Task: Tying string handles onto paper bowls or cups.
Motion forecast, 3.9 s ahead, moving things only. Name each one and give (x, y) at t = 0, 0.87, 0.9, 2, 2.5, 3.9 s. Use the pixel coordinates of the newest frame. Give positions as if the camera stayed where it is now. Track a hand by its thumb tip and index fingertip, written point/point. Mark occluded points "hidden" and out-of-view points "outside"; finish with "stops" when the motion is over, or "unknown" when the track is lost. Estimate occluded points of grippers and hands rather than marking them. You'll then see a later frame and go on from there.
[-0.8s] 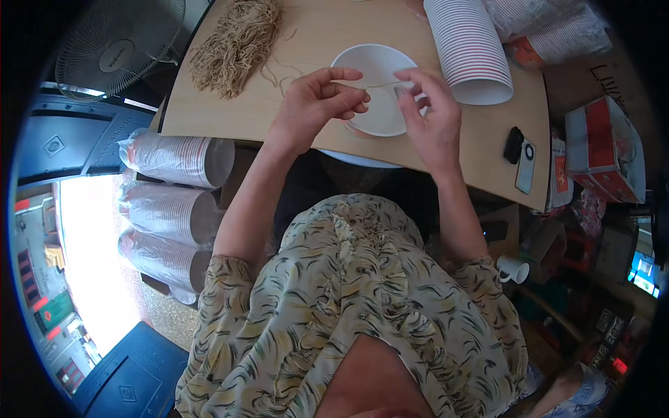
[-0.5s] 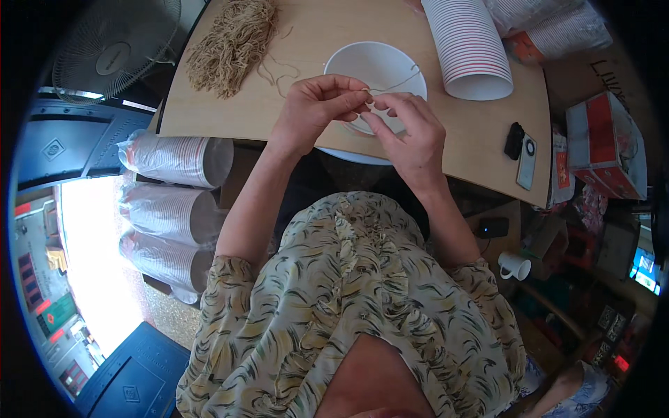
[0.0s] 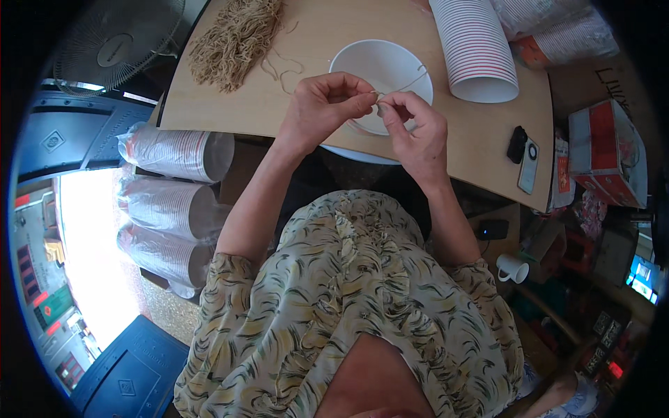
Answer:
left hand: (370, 99)/(370, 95) (375, 108)/(378, 102) (375, 107)/(378, 102) (374, 106)/(371, 103) (376, 107)/(374, 102) (385, 111)/(386, 95)
right hand: (383, 108)/(385, 103) (389, 103)/(384, 102) (389, 104)/(384, 102) (389, 102)/(384, 100) (390, 100)/(386, 99) (402, 90)/(399, 92)

